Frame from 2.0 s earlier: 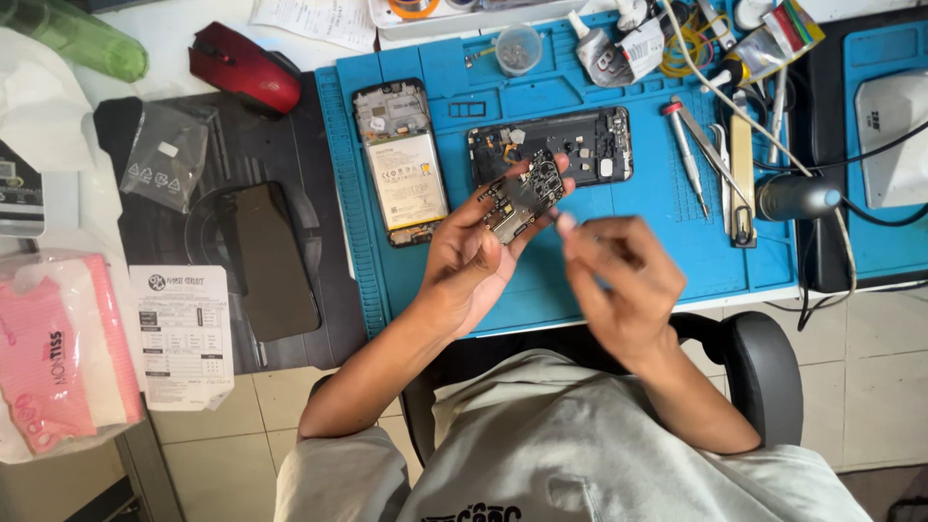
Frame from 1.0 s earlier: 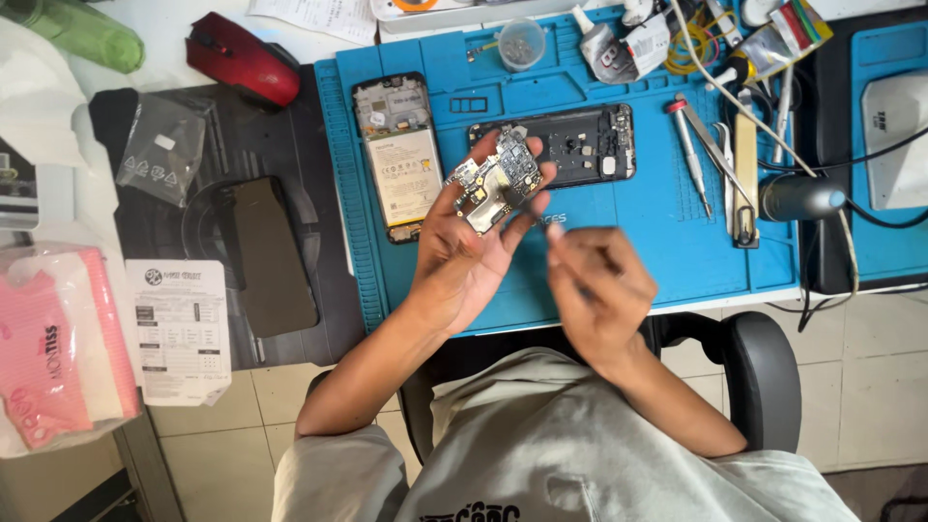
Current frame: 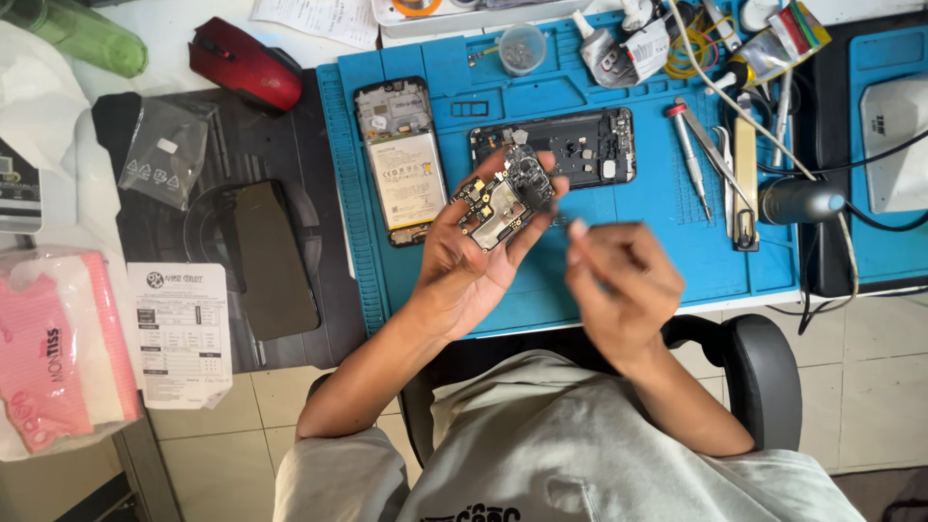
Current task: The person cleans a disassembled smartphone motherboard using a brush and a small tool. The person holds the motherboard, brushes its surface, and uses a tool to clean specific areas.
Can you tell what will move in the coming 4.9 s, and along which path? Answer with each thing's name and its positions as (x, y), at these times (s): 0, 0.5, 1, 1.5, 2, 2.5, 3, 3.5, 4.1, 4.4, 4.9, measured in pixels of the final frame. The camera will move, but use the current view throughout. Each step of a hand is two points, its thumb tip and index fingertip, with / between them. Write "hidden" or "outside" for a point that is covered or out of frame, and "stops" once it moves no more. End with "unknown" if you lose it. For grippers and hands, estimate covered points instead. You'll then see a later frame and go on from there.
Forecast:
smartphone motherboard: (506, 199) (502, 197) (504, 207) (512, 210) (518, 223) (533, 226) (526, 229) (528, 224) (523, 217) stops
small black cleaning brush: (566, 222) (575, 218) (582, 223) (589, 229) (592, 230) (564, 240) (569, 235) (563, 238) (585, 215) (566, 242) (564, 246)
left hand: (478, 251)/(508, 157) (478, 259)/(496, 156) (476, 265)/(500, 170) (474, 267)/(507, 176) (483, 274)/(516, 178) (495, 275)/(542, 190) (493, 279)/(536, 197) (493, 276)/(538, 186) (485, 271)/(521, 189) (484, 273)/(523, 186) (482, 269)/(520, 180)
right hand: (565, 256)/(573, 231) (574, 258)/(582, 236) (580, 258)/(589, 235) (598, 253)/(609, 229) (594, 255)/(610, 229) (586, 259)/(595, 231) (587, 252)/(597, 227) (580, 257)/(587, 232) (585, 254)/(594, 234) (579, 258)/(590, 233) (581, 263)/(591, 236)

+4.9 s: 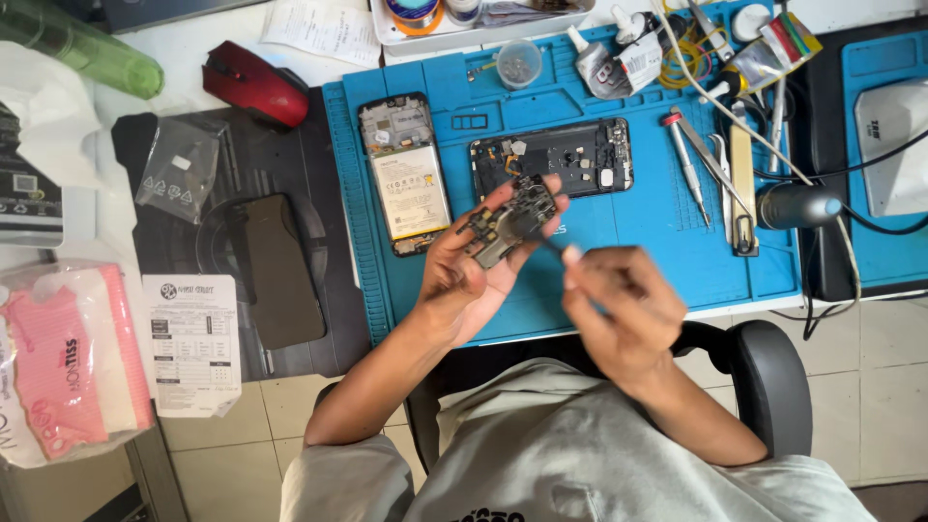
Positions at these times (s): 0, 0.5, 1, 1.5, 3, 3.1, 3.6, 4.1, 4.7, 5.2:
small black cleaning brush: (555, 249) (554, 252) (534, 264) (546, 253) (526, 270) (531, 249) (550, 229) (537, 251) (523, 261) (530, 251)
left hand: (472, 273)/(509, 185) (472, 268)/(506, 179) (465, 268)/(490, 178) (470, 271)/(492, 180) (496, 286)/(520, 198) (498, 285)/(522, 199) (496, 280)/(523, 196) (487, 279)/(519, 188) (478, 278)/(513, 192) (480, 275)/(520, 186)
right hand: (573, 265)/(581, 239) (571, 266)/(578, 240) (548, 281)/(553, 257) (556, 277)/(559, 252) (544, 279)/(548, 253) (544, 277)/(549, 250) (555, 272)/(560, 245) (541, 288)/(544, 258) (538, 279)/(546, 258) (539, 272)/(546, 249)

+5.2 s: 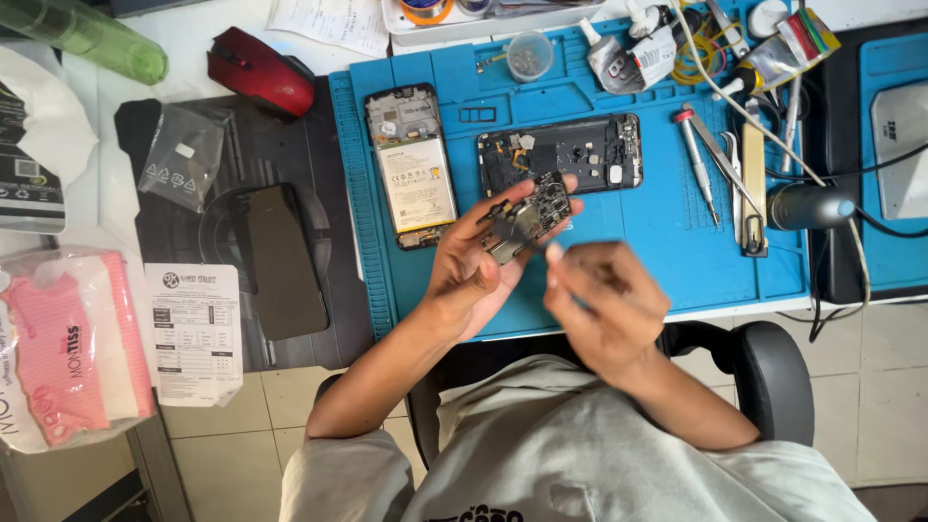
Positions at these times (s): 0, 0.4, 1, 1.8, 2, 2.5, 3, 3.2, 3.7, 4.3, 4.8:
smartphone motherboard: (525, 219) (535, 224) (528, 219) (535, 222) (537, 222) (541, 222) (530, 217) (522, 222) (524, 228) (522, 224) (501, 200)
small black cleaning brush: (539, 248) (563, 226) (541, 242) (553, 241) (549, 249) (556, 239) (552, 232) (536, 247) (544, 246) (567, 219) (546, 231)
left hand: (490, 271)/(531, 182) (497, 274)/(533, 195) (490, 271)/(530, 188) (502, 269)/(539, 191) (502, 267)/(539, 193) (510, 269)/(548, 193) (483, 247)/(538, 197) (466, 240)/(524, 197) (478, 228)/(530, 206) (473, 220)/(521, 207) (461, 245)/(509, 171)
right hand: (548, 269)/(556, 246) (559, 260)/(568, 233) (549, 271)/(555, 246) (566, 259)/(577, 233) (564, 260)/(574, 236) (571, 257)/(578, 232) (560, 257)/(570, 228) (555, 267)/(563, 237) (565, 262)/(573, 232) (570, 246)/(578, 220) (548, 267)/(555, 241)

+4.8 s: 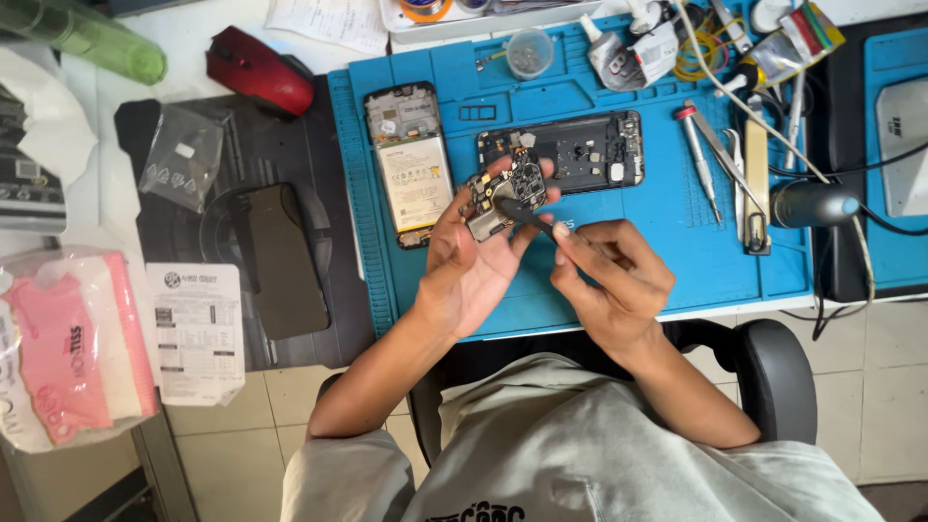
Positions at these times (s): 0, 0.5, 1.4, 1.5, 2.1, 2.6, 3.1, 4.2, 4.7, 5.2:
smartphone motherboard: (503, 196) (497, 202) (506, 228) (508, 225) (508, 223) (506, 213) (505, 214) (513, 200) stops
small black cleaning brush: (548, 228) (565, 227) (551, 272) (585, 230) (554, 262) (537, 266) (556, 251) (576, 235) (579, 237) (559, 249)
left hand: (462, 241)/(511, 166) (469, 260)/(496, 173) (493, 286)/(517, 166) (493, 285)/(521, 169) (481, 279)/(507, 189) (470, 268)/(509, 176) (465, 269)/(519, 178) (479, 258)/(522, 175) (473, 257)/(522, 173) (468, 255)/(524, 180)
right hand: (550, 264)/(558, 237) (559, 258)/(571, 241) (563, 278)/(572, 262) (580, 259)/(590, 241) (565, 272)/(574, 251) (554, 275)/(561, 254) (570, 262)/(580, 238) (579, 254)/(593, 232) (582, 253)/(594, 233) (562, 265)/(574, 246)

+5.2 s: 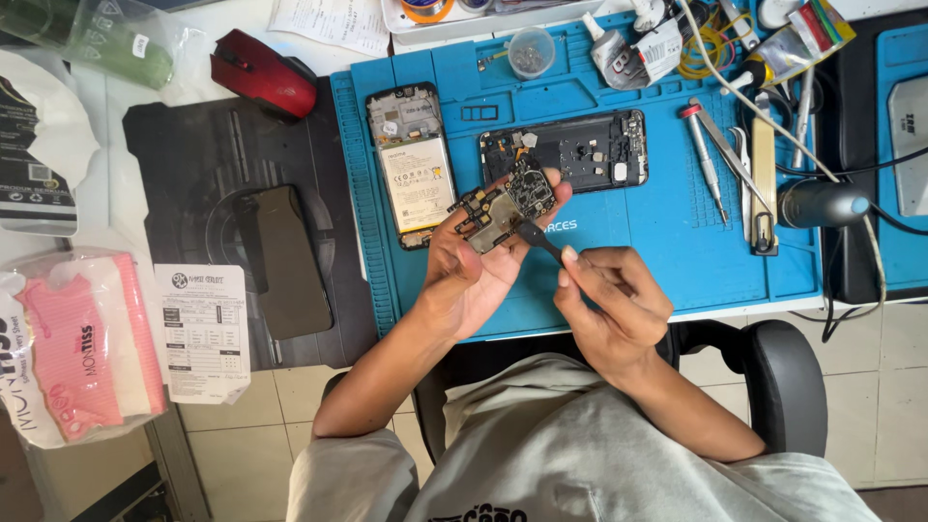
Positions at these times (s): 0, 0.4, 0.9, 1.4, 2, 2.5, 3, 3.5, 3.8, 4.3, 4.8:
smartphone motherboard: (506, 207) (502, 208) (501, 215) (500, 218) (500, 217) (498, 221) (502, 222) (507, 225) (517, 228) (533, 237) (544, 238)
small black cleaning brush: (555, 251) (565, 246) (579, 237) (567, 245) (578, 228) (530, 273) (545, 264) (585, 236) (566, 257) (583, 242) (601, 221)
left hand: (461, 259)/(517, 182) (458, 258)/(520, 181) (455, 268)/(523, 193) (459, 270)/(523, 195) (461, 269)/(525, 191) (452, 268)/(516, 191) (452, 270)/(516, 200) (465, 279)/(517, 204) (479, 282)/(527, 207) (494, 283)/(544, 204) (507, 286)/(546, 210)
right hand: (559, 266)/(570, 248) (571, 261)/(583, 242) (576, 259)/(590, 238) (574, 258)/(586, 237) (578, 251)/(591, 233) (543, 285)/(551, 265) (552, 276)/(562, 258) (585, 256)/(598, 239) (575, 263)/(586, 245) (583, 255)/(597, 235) (594, 247)/(608, 227)

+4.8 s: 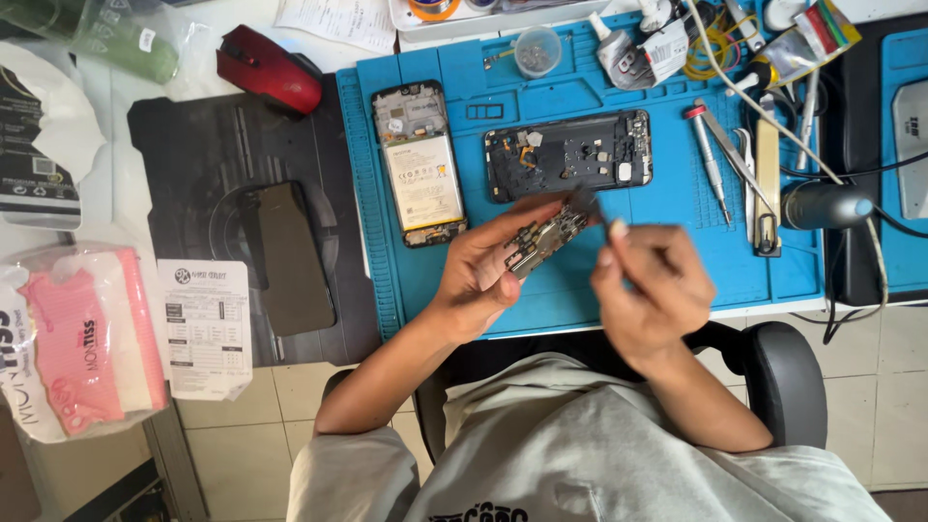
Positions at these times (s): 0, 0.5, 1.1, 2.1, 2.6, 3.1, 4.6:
smartphone motherboard: (550, 238) (551, 231) (546, 228) (514, 219) (504, 215) (504, 217) (507, 223)
small black cleaning brush: (605, 222) (584, 239) (554, 266) (550, 258) (562, 244) (566, 246) (573, 242)
left hand: (512, 285)/(551, 210) (518, 285)/(555, 209) (517, 281)/(557, 202) (479, 271)/(516, 176) (477, 271)/(507, 171) (482, 274)/(502, 174) (480, 276)/(532, 187)
right hand: (598, 247)/(612, 227) (581, 264)/(592, 245) (564, 276)/(576, 257) (559, 275)/(570, 255) (565, 267)/(576, 247) (566, 270)/(578, 251) (578, 263)/(589, 243)

